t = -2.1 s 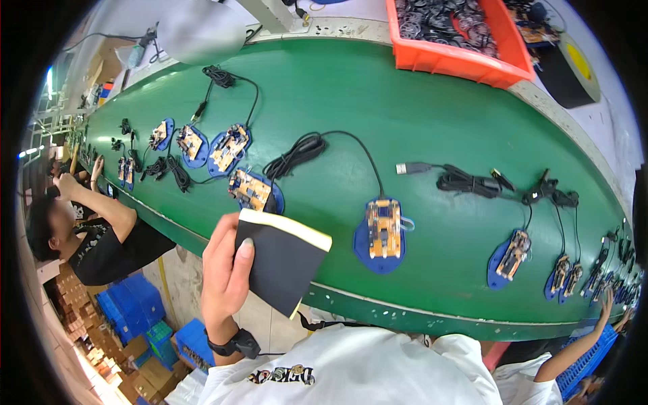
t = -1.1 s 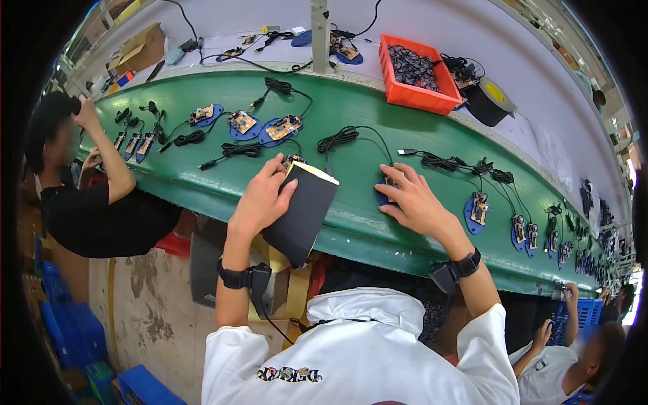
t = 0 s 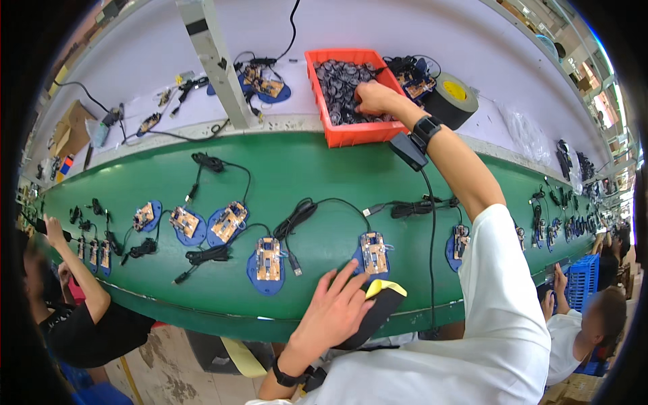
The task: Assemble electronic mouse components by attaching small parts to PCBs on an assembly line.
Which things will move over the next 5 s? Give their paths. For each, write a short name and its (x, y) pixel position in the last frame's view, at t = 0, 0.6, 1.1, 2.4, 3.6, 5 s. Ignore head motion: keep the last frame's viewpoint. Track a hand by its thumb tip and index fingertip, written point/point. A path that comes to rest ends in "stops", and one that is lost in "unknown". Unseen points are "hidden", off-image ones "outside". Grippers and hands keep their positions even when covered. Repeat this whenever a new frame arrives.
black sticker sheet with yellow backing: (373, 312) (378, 313) (379, 313) (374, 312) (337, 315) (379, 320)
black scroll wheel: (357, 99) (378, 236) (371, 239) hidden (372, 239) (372, 239)
left hand: (367, 304)/(359, 297) (364, 304)/(354, 302) (363, 309)/(354, 307) (357, 309)/(350, 304) (343, 298)/(337, 296) (382, 316)/(357, 308)
right hand: (359, 111)/(360, 102) (384, 246)/(380, 232) (377, 252)/(375, 240) (370, 247)/(368, 224) (361, 300)/(363, 283) (379, 265)/(375, 257)

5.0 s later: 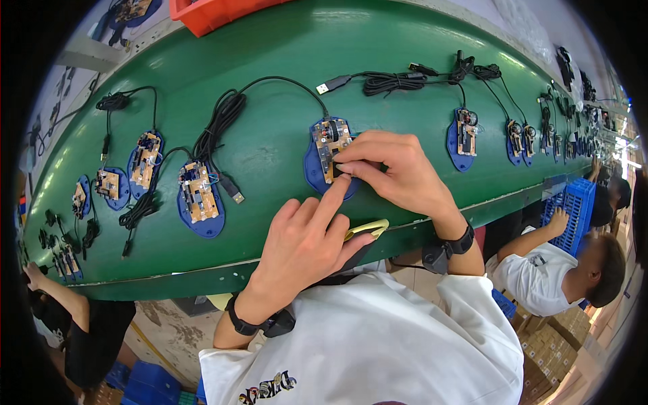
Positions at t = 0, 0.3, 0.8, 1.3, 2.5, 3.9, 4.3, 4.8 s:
black sticker sheet with yellow backing: (359, 243) (356, 242) (353, 246) (353, 248) (249, 258) (259, 258) (256, 260) (245, 265)
blue mouse base with PCB and cable: (199, 196) (199, 196) (199, 196) (199, 196) (209, 191) (216, 182) stops
black scroll wheel: hidden hidden hidden hidden outside (218, 147) (220, 158) (225, 158)
left hand: (362, 236)/(327, 230) (356, 230)/(322, 228) (351, 234)/(317, 233) (349, 237)/(317, 234) (248, 243)/(226, 246) (258, 236)/(232, 240) (256, 239)/(231, 242) (240, 247)/(224, 241)
right hand: (349, 167)/(342, 156) (349, 165)/(343, 153) (350, 160)/(356, 96) (353, 166)/(355, 112) outside (232, 159)/(204, 143) (233, 167)/(212, 154) (231, 164)/(218, 142)

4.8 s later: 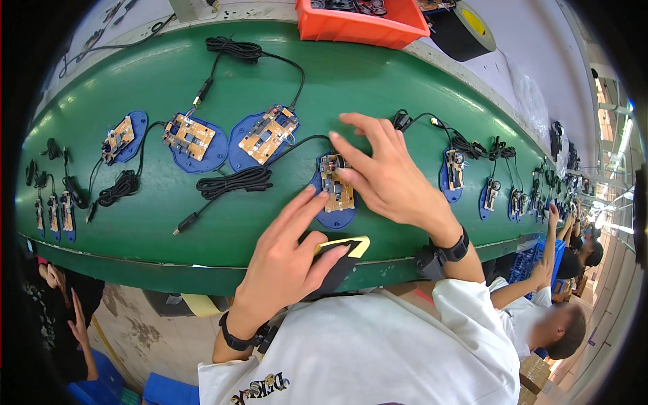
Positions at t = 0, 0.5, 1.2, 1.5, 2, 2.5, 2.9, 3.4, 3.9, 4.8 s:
black sticker sheet with yellow backing: (338, 265) (304, 264) (342, 264) (339, 269) (336, 270) (336, 270) (255, 252) (249, 265) (204, 249) (277, 280)
blue mouse base with PCB and cable: (335, 188) (335, 188) (335, 188) (335, 188) (335, 188) (335, 188) (332, 199) (363, 170) stops
blue mouse base with PCB and cable: (264, 137) (264, 137) (264, 137) (264, 137) (264, 137) (264, 137) (264, 137) (264, 137) (262, 176) (280, 178)
blue mouse base with PCB and cable: (192, 140) (192, 140) (192, 140) (192, 140) (192, 140) (192, 140) (192, 140) (192, 140) (161, 168) (165, 169)
small black sticker: hidden hidden (338, 197) (338, 195) (338, 188) (338, 190) (336, 203) hidden hidden (336, 181)
left hand: (335, 248)/(318, 240) (299, 224)/(295, 235) (345, 255)/(321, 250) (344, 253)/(316, 245) (341, 251)/(313, 246) (337, 250)/(312, 246) (243, 217)/(218, 221) (236, 243)/(216, 240) (194, 209)/(178, 213) (285, 263)/(256, 256)
right hand: (346, 173)/(339, 149) (333, 241)/(334, 239) (348, 194)/(347, 188) (346, 194)/(345, 190) (342, 188)/(372, 128) (350, 190)/(363, 136) (336, 209)/(328, 169) (349, 163)/(322, 145) (276, 212)/(257, 179) (286, 68)/(278, 41)

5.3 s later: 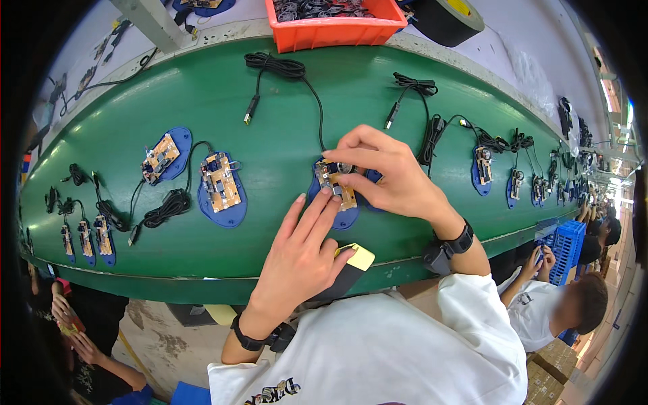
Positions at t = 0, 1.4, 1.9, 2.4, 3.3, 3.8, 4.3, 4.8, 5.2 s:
black sticker sheet with yellow backing: (342, 273) (335, 272) (268, 273) (271, 277) (316, 277) (321, 277) (319, 280) (313, 288) (313, 286)
blue mouse base with PCB and cable: (335, 188) (335, 188) (335, 188) (335, 188) (335, 188) (335, 188) (335, 188) (335, 188) (300, 188)
black scroll wheel: (343, 167) (330, 170) (296, 164) stops
left hand: (347, 252)/(320, 253) (339, 247)/(314, 246) (246, 234)/(240, 253) (244, 230)/(243, 256) (318, 253)/(286, 248) (330, 250)/(295, 245) (322, 250)/(295, 245) (317, 259)/(290, 252) (317, 259)/(289, 253)
right hand: (343, 179)/(330, 161) (330, 184)/(327, 156) (288, 253)/(269, 213) (283, 264)/(272, 261) (312, 188)/(307, 180) (314, 193)/(311, 187) (308, 182)/(317, 127) (311, 192)/(321, 140) (321, 210)/(314, 162)

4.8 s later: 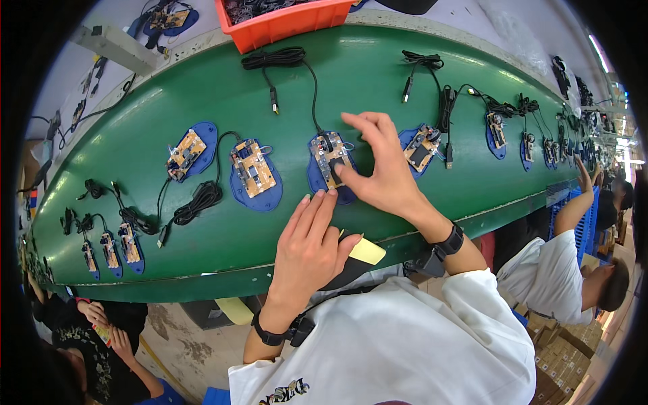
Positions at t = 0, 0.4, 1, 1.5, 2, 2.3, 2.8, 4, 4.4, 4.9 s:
black sticker sheet with yellow backing: (354, 263) (354, 261) (325, 250) (318, 265) (323, 264) (317, 262) (329, 260) (315, 261) (317, 264) (312, 262)
blue mouse base with PCB and cable: (331, 164) (334, 164) (401, 142) stops
blue mouse base with PCB and cable: (254, 172) (254, 172) (294, 161) (302, 164) stops
black scroll wheel: hidden hidden hidden (264, 7) (279, 137) hidden hidden (292, 140) (284, 140) (276, 139)
small black sticker: (337, 169) (339, 170) (388, 154) (388, 154) hidden hidden hidden hidden hidden hidden
left hand: (354, 234)/(328, 231) (355, 233)/(327, 232) (322, 209)/(300, 212) (322, 237)/(298, 239) (323, 235)/(296, 239) (324, 234)/(299, 233) (343, 226)/(317, 221) (312, 232)/(291, 234) stops
right hand: (342, 170)/(345, 119) (354, 185)/(343, 139) (363, 86)/(369, 79) (281, 14)/(273, 7) (318, 150)/(297, 132) (304, 144)/(293, 127) (329, 123)/(315, 110) (312, 156)/(296, 139) (308, 146)/(295, 125) (295, 156)/(286, 133)

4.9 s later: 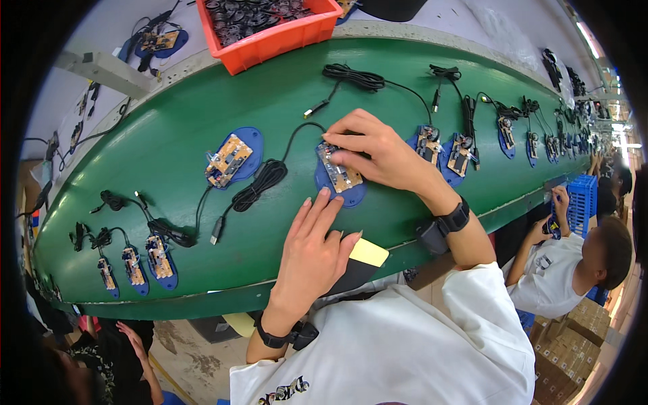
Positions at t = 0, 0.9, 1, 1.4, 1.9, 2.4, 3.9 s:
black sticker sheet with yellow backing: (356, 265) (272, 285) (259, 286) (226, 286) (282, 284) (251, 286) (289, 275)
blue mouse base with PCB and cable: (339, 171) (339, 171) (339, 171) (325, 177) (307, 185) (258, 192) (258, 192)
blue mouse base with PCB and cable: (232, 158) (221, 158) (224, 173) (258, 245) (231, 238) (182, 245) (182, 245)
black scroll wheel: (332, 150) (253, 168) stops
left hand: (356, 237)/(335, 238) (252, 273)/(245, 280) (229, 275)/(227, 282) (192, 268)/(196, 276) (272, 254)/(259, 245) (236, 266)/(234, 269) (285, 258)/(276, 246)
right hand: (338, 165)/(329, 144) (201, 161)/(209, 128) (202, 165)/(218, 129) (283, 225)/(263, 191) (297, 182)/(279, 149) (266, 253)/(231, 206) (288, 231)/(282, 217)

